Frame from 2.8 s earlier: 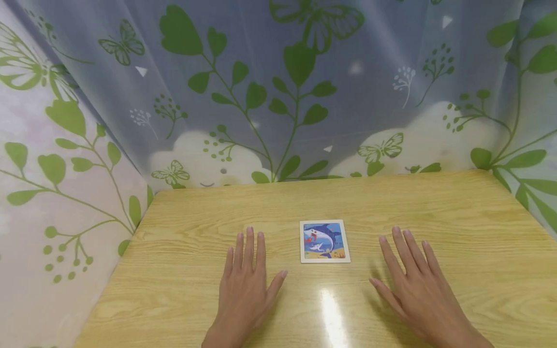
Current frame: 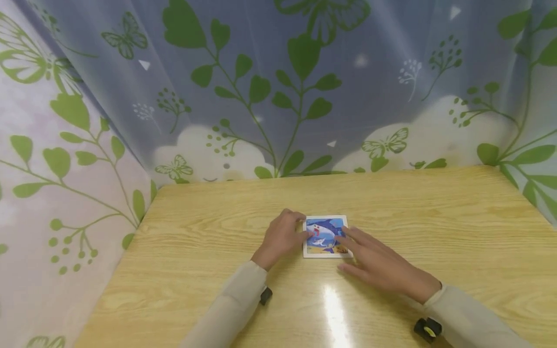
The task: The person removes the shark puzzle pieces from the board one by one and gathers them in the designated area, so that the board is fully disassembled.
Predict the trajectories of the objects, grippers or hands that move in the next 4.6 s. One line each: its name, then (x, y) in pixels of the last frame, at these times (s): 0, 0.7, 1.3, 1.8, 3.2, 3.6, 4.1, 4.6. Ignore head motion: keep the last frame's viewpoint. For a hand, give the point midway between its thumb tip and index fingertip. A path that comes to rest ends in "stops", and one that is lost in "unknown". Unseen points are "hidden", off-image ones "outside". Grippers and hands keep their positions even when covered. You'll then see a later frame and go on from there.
puzzle corner piece with shark eye: (312, 224) (312, 224) (312, 224) (313, 225) (307, 221) (287, 219) (269, 221) (263, 222)
left hand: (308, 223) (309, 224) (308, 226) (309, 223) (301, 215) (283, 214) (265, 215) (260, 218)
right hand: (335, 246) (326, 242) stops

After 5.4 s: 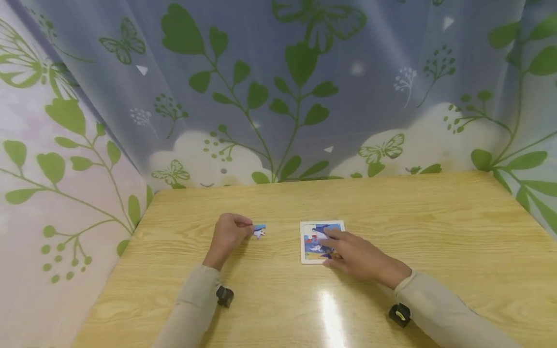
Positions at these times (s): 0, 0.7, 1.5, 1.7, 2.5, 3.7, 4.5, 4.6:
puzzle edge piece with red patches: (311, 243) (311, 243) (311, 243) (311, 243) (312, 241) (285, 244) (263, 247) (261, 248)
left hand: (255, 225) (284, 226) (307, 237) (307, 237) (307, 235) (281, 234) (260, 239) (259, 240)
right hand: (321, 248) (321, 247) (321, 248) (322, 249) (329, 259) stops

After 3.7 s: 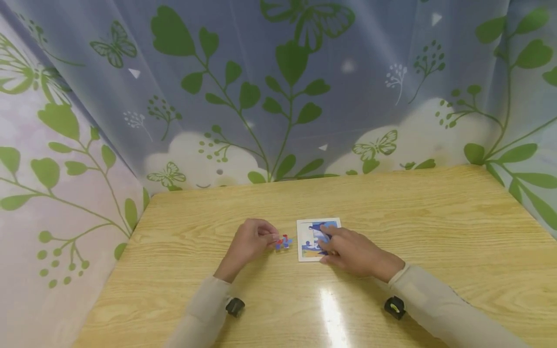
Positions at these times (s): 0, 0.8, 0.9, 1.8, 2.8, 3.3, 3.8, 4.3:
puzzle edge piece with red patches: (281, 243) (260, 246) (257, 247) (256, 244) hidden hidden (256, 243) (256, 243)
left hand: (278, 233) (257, 238) (256, 239) (254, 238) (276, 236) (295, 241) (304, 244) (305, 246)

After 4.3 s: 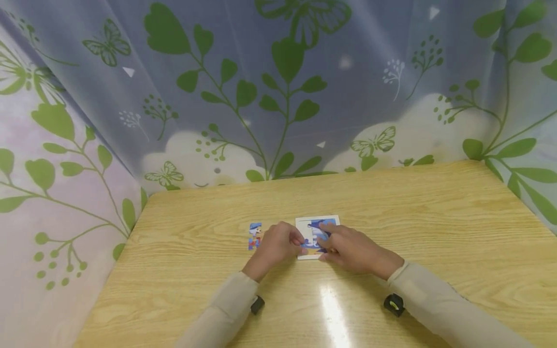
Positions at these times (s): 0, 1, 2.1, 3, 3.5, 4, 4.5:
puzzle corner piece with yellow sand: (309, 249) (308, 247) (272, 253) (255, 260) stops
left hand: (304, 245) (302, 239) (268, 245) (251, 251) (251, 252) (252, 251) (268, 239)

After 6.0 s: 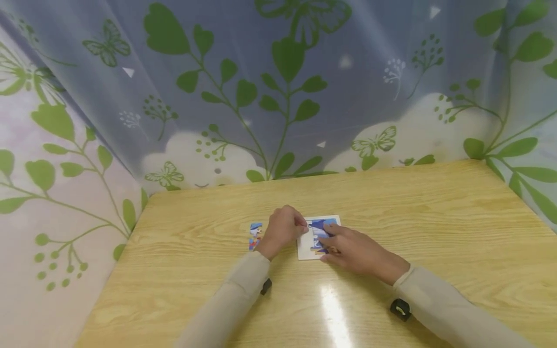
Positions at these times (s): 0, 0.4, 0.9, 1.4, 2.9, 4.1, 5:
dark blue puzzle edge piece: (318, 224) (318, 224) (317, 224) (317, 224) (290, 222) (272, 228) (274, 228)
left hand: (305, 225) (306, 225) (308, 224) (308, 224) (281, 221) (265, 227) (270, 225)

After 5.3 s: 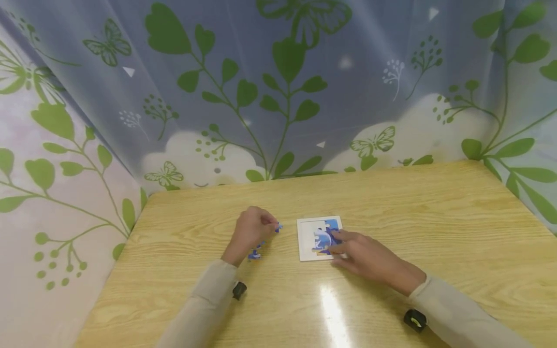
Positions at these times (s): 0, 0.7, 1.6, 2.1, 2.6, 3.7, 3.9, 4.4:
light blue and white puzzle piece: (322, 238) (322, 238) (323, 239) (322, 237) (308, 237) (272, 241) stops
left hand: (278, 224) (309, 230) (315, 232) (315, 231) (301, 229) (268, 235) stops

